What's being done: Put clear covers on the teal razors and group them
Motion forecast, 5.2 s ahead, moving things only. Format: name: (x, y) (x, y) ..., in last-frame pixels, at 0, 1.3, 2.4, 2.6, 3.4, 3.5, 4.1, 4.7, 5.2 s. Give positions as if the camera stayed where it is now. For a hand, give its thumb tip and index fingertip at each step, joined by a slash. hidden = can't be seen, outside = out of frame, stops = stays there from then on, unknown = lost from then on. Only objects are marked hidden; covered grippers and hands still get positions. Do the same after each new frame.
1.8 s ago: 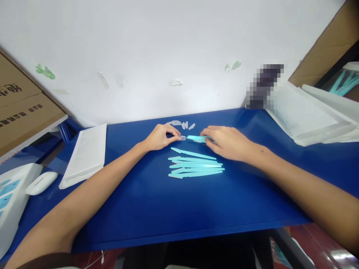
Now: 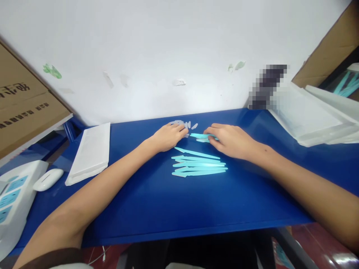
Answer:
pair of teal razors: (205, 136) (203, 134) (201, 137) (200, 134) (199, 134) (202, 132) (214, 134) (221, 136) (221, 136)
clear razor covers: (186, 135) (188, 133) (188, 136) (188, 133) (196, 133) (197, 133) (203, 133) stops
clear razor covers: (188, 125) (188, 125) (188, 125) (188, 125) (188, 125) (188, 125) (188, 125) (188, 124) (178, 131)
left hand: (184, 136)/(183, 136) (185, 133)/(184, 134) (187, 137)/(186, 138) (186, 132)/(183, 135) (195, 125)/(188, 140) (195, 126)/(191, 136) (179, 135)/(179, 133) (178, 135)/(189, 129) (166, 140)/(180, 135)
right hand: (210, 136)/(206, 137) (207, 135)/(205, 136) (204, 138)/(199, 138) (202, 135)/(195, 134) (201, 138)/(198, 141) (205, 135)/(203, 137) (215, 135)/(214, 135) (197, 156)/(197, 154) (199, 155)/(201, 158)

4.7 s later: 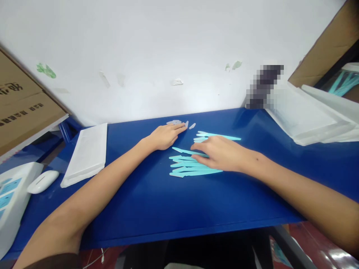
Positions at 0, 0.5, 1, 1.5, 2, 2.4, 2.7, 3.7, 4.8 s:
pair of teal razors: (192, 153) (193, 154) (194, 153) (192, 150) (193, 153) (193, 153) (194, 153) (191, 146) (188, 149)
clear razor covers: (186, 124) (176, 131) (165, 140) (165, 141) (165, 143) (165, 144) (167, 147) (172, 151) (172, 148)
left hand: (176, 135)/(187, 128) (164, 140)/(177, 135) (149, 141)/(159, 139) (165, 147)/(168, 136) (168, 149)/(169, 149) (167, 147)/(163, 143) (168, 148)/(168, 147) (172, 153)/(172, 151) (172, 148)/(171, 151)
right hand: (194, 156)/(195, 154) (197, 155)/(199, 158) (198, 152)/(198, 155) (195, 149)/(188, 147) (194, 155)/(193, 153) (196, 152)/(196, 155) (198, 152)/(196, 155) (194, 147)/(190, 145) (186, 152)/(181, 156)

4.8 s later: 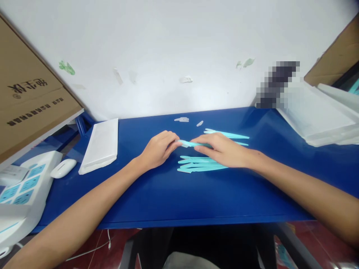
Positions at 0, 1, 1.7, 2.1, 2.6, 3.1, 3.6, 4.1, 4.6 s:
pair of teal razors: (196, 144) (223, 122) (227, 128) stops
pair of teal razors: (201, 160) (201, 160) (201, 160) (201, 159) (203, 152) (203, 148) (204, 148) (207, 148) (208, 146)
clear razor covers: (181, 143) (211, 121) (210, 126) stops
clear razor cover: (200, 123) (200, 123) (200, 123) (200, 123) (200, 123) (200, 123) (200, 123) (200, 123) (191, 129)
left hand: (181, 142)/(179, 146) (175, 138)/(177, 137) (174, 141)/(178, 144) (174, 143)/(179, 145) (175, 143)/(179, 146) (169, 135)/(172, 138) (179, 121)/(182, 116) (199, 119)/(189, 128) (191, 130)/(187, 133)
right hand: (194, 147)/(189, 151) (222, 124)/(226, 129) (201, 163)/(208, 161) (203, 161)/(204, 159) (206, 154)/(206, 154) (209, 148)/(207, 150) (205, 152)/(204, 151) (209, 150)/(209, 152) (211, 148)/(212, 150)

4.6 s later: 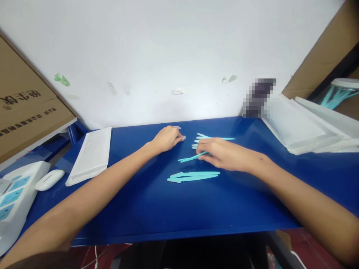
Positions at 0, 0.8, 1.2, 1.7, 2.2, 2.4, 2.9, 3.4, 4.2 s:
pair of teal razors: (198, 155) (199, 141) (195, 143) (196, 144) (194, 147) (193, 152) (191, 156) (191, 157) (189, 160)
clear razor cover: (183, 138) (171, 154) (166, 163) (165, 166) (167, 159) (170, 158) (171, 157) (173, 157) (176, 160)
left hand: (183, 138)/(180, 142) (169, 157)/(174, 157) (165, 154)/(172, 158) (161, 154)/(166, 156) (166, 161)/(165, 163) (168, 161)/(167, 163) (169, 160)/(172, 161) (169, 158)/(167, 161) (174, 161)/(169, 163)
right hand: (201, 157)/(202, 159) (193, 151)/(193, 140) (195, 144)/(190, 140) (197, 144)/(194, 145) (195, 147)/(194, 150) (193, 153)/(189, 152) (192, 156)/(188, 154) (192, 156)/(188, 154) (189, 161)/(189, 156)

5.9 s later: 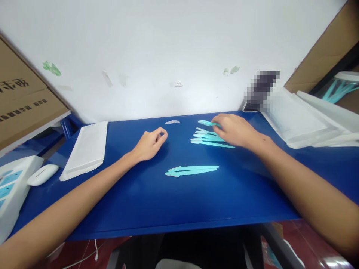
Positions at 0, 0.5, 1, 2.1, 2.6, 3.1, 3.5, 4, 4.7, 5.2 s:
pair of teal razors: (192, 170) (192, 170) (191, 170) (192, 152) (189, 155) (187, 156) (190, 152) stops
clear razor cover: (175, 122) (174, 122) (163, 154) (166, 159) (167, 158) (166, 158) (169, 156) stops
clear razor cover: (169, 123) (166, 136) (162, 153) (164, 157) (165, 156) (158, 145) (162, 145) (153, 138) (157, 146) (165, 153)
left hand: (167, 136)/(167, 138) (172, 125)/(176, 124) (164, 157)/(165, 156) (166, 160)/(166, 159) (167, 161)/(166, 158) (162, 146)/(160, 146) (163, 146)/(165, 145) (156, 140)/(158, 136) (161, 144)/(160, 144) (165, 153)/(166, 155)
right hand: (214, 126)/(212, 127) (208, 125)/(209, 128) (191, 176)/(191, 170) (193, 154)/(194, 156) (189, 157)/(186, 158) (189, 157)/(188, 158) (192, 153)/(190, 154) (190, 153)/(186, 152) stops

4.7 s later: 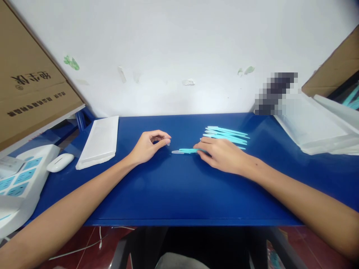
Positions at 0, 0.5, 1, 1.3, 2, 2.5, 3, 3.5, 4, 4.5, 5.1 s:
white packaging bag: (100, 141) (100, 141) (100, 141) (100, 141) (100, 141) (100, 141) (100, 141) (128, 145) (146, 142) (149, 148) (157, 149)
pair of teal razors: (197, 151) (197, 151) (196, 151) (195, 152) (189, 155) (189, 155) (221, 130) hidden hidden hidden hidden
bunch of teal razors: (225, 137) (225, 137) (225, 137) (225, 137) (225, 137) (225, 137) (225, 137) (225, 137) (222, 133) (215, 135) (210, 141)
clear razor cover: (176, 152) (177, 152) (177, 152) (180, 153) hidden hidden (207, 128) hidden hidden hidden hidden
clear razor cover: (168, 142) (175, 150) (176, 150) (180, 151) (172, 151) (171, 152) (206, 127) hidden hidden hidden hidden
left hand: (172, 140)/(170, 140) (175, 149)/(175, 151) (174, 151)/(177, 151) (178, 154)/(178, 152) (180, 145)/(170, 157) (182, 151)/(178, 156) (157, 134)/(157, 130) (140, 131)/(136, 136) (158, 151)/(163, 137) (167, 161)/(166, 138) (175, 159)/(176, 143)
right hand: (200, 151)/(195, 151) (199, 151)/(195, 150) (199, 152)/(196, 152) (195, 153)/(191, 154) (189, 155)/(182, 158) (189, 155)/(183, 159) (221, 132)/(217, 132) (226, 126)/(227, 127) (221, 141)/(221, 128) (218, 140)/(219, 139) (211, 144)/(210, 145)

